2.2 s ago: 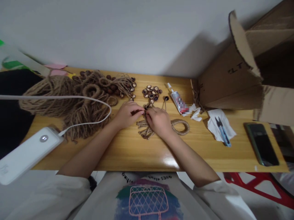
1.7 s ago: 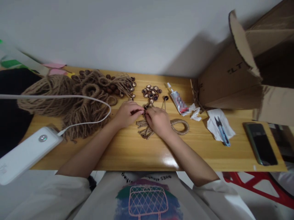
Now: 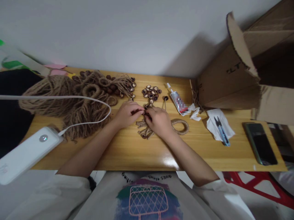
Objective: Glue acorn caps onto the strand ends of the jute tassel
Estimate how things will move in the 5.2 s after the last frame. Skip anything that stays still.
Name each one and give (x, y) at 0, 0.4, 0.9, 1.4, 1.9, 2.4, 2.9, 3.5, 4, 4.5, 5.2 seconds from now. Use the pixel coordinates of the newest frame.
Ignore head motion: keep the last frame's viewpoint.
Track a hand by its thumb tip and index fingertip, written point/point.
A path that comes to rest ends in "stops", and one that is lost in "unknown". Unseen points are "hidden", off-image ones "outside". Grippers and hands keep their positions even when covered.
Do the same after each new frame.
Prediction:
jute tassel with loop: (153, 129) (153, 129) (153, 129) (153, 130) (157, 125) (155, 124) (156, 123) (155, 123) (155, 128) stops
dark brown acorn cap: (144, 112) (144, 112) (144, 112) (144, 111) (148, 104) (148, 104) (149, 103) (149, 104) (150, 107) stops
left hand: (143, 111)/(144, 112) (143, 112)/(144, 112) (143, 115)/(144, 111) (143, 113)/(145, 110) (147, 109)/(149, 103) (147, 107)/(149, 102) (148, 107)/(150, 102) (148, 106)/(150, 102) (149, 110)/(152, 105) stops
right hand: (146, 116)/(146, 114) (147, 116)/(147, 114) (148, 115)/(146, 113) (149, 111)/(148, 108) (183, 89)/(178, 88) (157, 119)/(151, 120) (169, 111)/(163, 109) (154, 118)/(153, 109) (155, 119)/(152, 109) (155, 116)/(155, 108) (159, 115)/(158, 111)

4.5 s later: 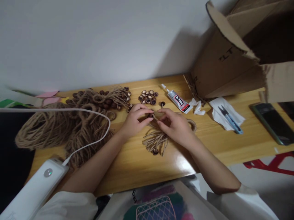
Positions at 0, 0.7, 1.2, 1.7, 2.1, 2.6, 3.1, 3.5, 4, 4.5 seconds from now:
jute tassel with loop: (161, 134) (161, 134) (161, 133) (161, 134) (161, 133) (162, 128) (161, 129) stops
right hand: (158, 122)/(156, 113) (162, 120)/(160, 116) (160, 121)/(161, 117) (160, 121)/(161, 117) (162, 117)/(159, 117) (162, 115)/(157, 117) (161, 118)/(156, 109) (161, 119)/(155, 109) stops

